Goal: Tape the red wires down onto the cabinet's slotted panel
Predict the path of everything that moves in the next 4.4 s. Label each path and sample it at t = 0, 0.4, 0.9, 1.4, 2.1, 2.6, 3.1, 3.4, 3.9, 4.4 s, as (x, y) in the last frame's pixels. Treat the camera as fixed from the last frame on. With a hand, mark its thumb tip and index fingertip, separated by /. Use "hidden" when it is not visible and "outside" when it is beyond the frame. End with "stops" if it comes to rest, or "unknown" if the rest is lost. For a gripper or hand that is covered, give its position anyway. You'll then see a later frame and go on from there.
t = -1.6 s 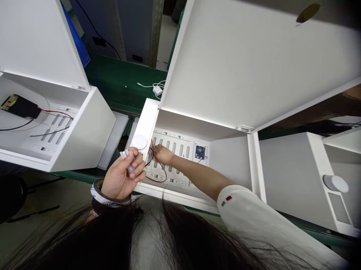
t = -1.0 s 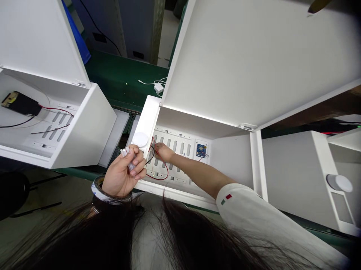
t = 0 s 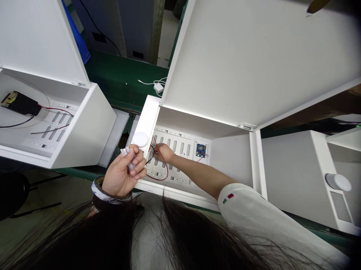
left hand: (135, 149)/(138, 152) (135, 149)/(137, 152) (135, 149)/(138, 152) (134, 149)/(137, 152) (147, 150)/(152, 148) (145, 147)/(144, 154) (143, 147)/(143, 154) (146, 149)/(148, 150) (148, 151)/(150, 147) (149, 152)/(150, 147)
right hand: (155, 153)/(157, 154) (154, 153)/(155, 153) (152, 151)/(155, 152) (158, 152)/(159, 151) (177, 137)/(177, 138) (172, 130)/(167, 129) (163, 157)/(155, 152) (162, 156)/(154, 152) (172, 153)/(172, 154) (171, 156)/(173, 158)

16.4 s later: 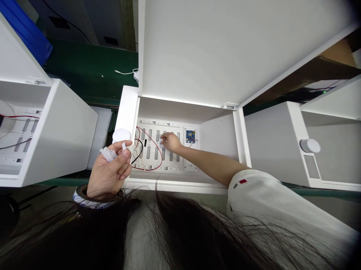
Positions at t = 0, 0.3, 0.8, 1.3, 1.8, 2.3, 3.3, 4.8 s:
bunch of white tape strips: (108, 154) (108, 155) (108, 155) (134, 159) (113, 157) stops
small white tape strip: (124, 146) (124, 146) (124, 146) (148, 151) (169, 145) (176, 143) (176, 143) hidden
left hand: (130, 150)/(130, 143) (129, 150)/(130, 143) (129, 149)/(131, 141) (154, 154)/(153, 159) (136, 148)/(140, 148) stops
right hand: (163, 142)/(161, 140) (162, 142)/(160, 143) (167, 149)/(166, 149) (153, 157)/(152, 154) (177, 139)/(176, 140) (176, 143)/(175, 143) stops

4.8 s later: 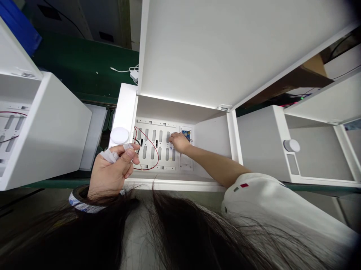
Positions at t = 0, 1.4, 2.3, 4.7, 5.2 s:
bunch of white tape strips: (109, 156) (133, 155) (118, 157) (152, 148) (137, 173)
left hand: (135, 148)/(138, 146) (154, 152)/(152, 160) (142, 152)/(142, 154) (163, 152)/(158, 150) (146, 175)/(147, 174)
right hand: (174, 142)/(171, 143) (158, 143)/(155, 140) unknown

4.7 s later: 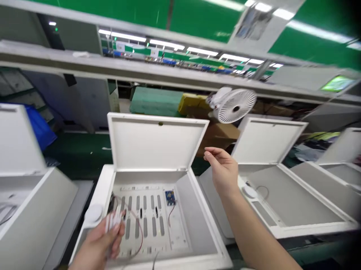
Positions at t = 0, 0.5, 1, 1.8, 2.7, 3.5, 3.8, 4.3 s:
bunch of white tape strips: (113, 221) (95, 252) (91, 246) (84, 226) stops
left hand: (121, 223)/(121, 222) (101, 253)/(105, 252) (98, 245)/(100, 247) (90, 224)/(93, 222) (92, 225)/(94, 222) stops
right hand: (207, 153)/(206, 149) (97, 246)/(97, 235) (110, 241)/(102, 245) (125, 213)/(122, 214) (125, 214)/(129, 217) (125, 218)/(127, 217) (126, 217)/(128, 217) (130, 204)/(125, 205)

